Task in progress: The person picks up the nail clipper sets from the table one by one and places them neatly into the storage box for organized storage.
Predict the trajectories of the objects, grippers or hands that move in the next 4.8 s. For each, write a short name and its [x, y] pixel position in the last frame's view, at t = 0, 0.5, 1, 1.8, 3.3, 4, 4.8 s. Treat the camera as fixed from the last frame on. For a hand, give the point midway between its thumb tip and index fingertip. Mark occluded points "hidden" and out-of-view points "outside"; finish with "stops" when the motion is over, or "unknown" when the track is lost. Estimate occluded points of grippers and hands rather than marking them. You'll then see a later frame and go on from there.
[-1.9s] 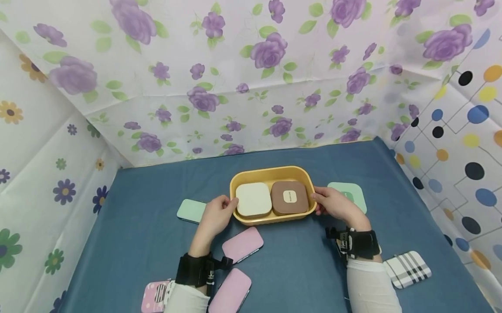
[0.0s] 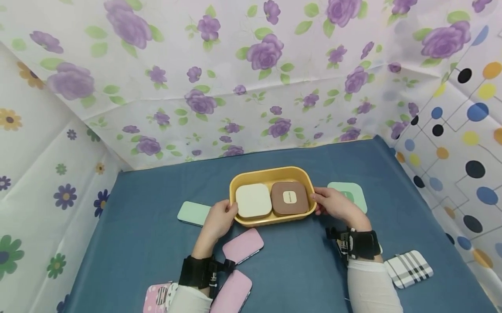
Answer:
mint green square case: [348, 197] [348, 197] [348, 197] [344, 199] [339, 196] [333, 185] [327, 176]
right hand: [304, 191] [316, 183] [349, 181] [337, 187] [338, 181] [338, 169] [337, 161]

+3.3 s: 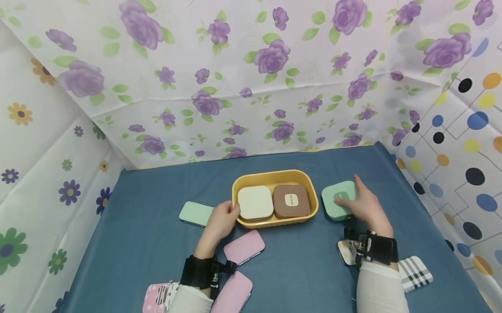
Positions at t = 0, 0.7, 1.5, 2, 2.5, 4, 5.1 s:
mint green square case: [341, 199] [336, 189] [330, 179] [293, 183] [261, 193] [254, 198] [252, 199]
right hand: [340, 184] [341, 172] [340, 164] [303, 169] [270, 177] [259, 183] [259, 186]

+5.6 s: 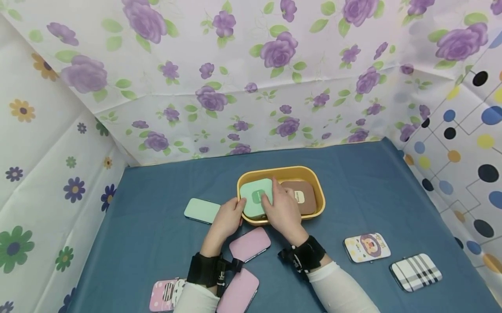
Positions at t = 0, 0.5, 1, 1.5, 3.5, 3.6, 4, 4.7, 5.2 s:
white cartoon-print nail clipper case: [367, 247] [367, 247] [367, 247] [367, 247] [366, 248] [366, 248] [366, 248] [363, 245] [354, 233]
right hand: [265, 184] [262, 186] [264, 183] [293, 191] [360, 246] [359, 246] [357, 249] [354, 247] [345, 235]

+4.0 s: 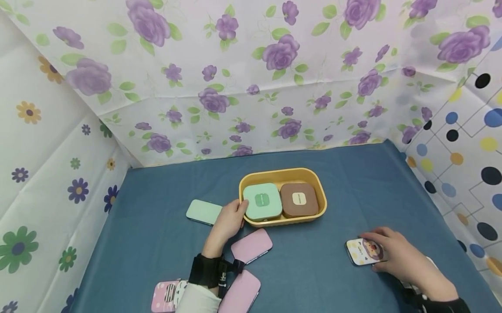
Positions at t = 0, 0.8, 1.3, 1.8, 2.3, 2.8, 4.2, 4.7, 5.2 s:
white cartoon-print nail clipper case: [368, 250] [365, 247] [356, 235] [342, 219] [314, 200] [301, 191] [294, 183] stops
right hand: [359, 251] [356, 249] [347, 237] [332, 220] [307, 200] [295, 192] [288, 184] stops

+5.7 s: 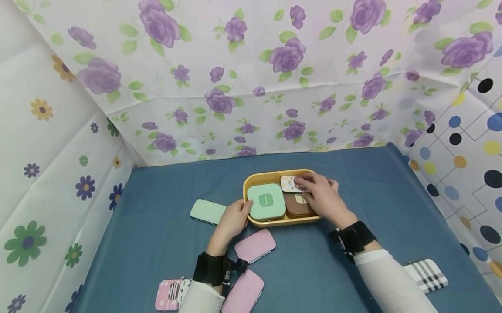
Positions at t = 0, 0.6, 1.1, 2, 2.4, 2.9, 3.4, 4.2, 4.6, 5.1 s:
black-and-white plaid nail clipper case: [425, 276] [425, 276] [425, 276] [425, 276] [425, 276] [425, 276] [425, 276] [420, 273] [412, 266] [413, 268]
right hand: [294, 186] [297, 191] [304, 195] [316, 201] [331, 206] [357, 222] [377, 241] [391, 262] [390, 257] [400, 269]

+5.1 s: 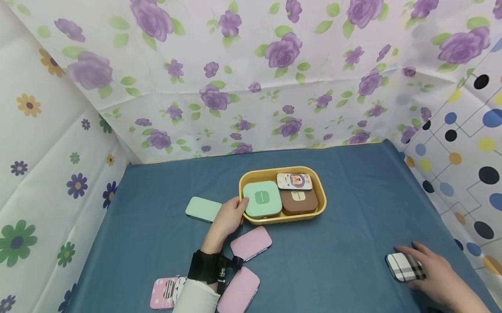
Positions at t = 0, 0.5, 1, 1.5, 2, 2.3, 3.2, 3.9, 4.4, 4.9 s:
black-and-white plaid nail clipper case: [408, 266] [410, 267] [410, 266] [410, 263] [402, 255] [384, 240] [331, 206] [302, 201] [296, 197] [299, 190]
right hand: [395, 265] [394, 265] [393, 266] [392, 263] [385, 251] [369, 236] [319, 206] [294, 201] [288, 200] [292, 196]

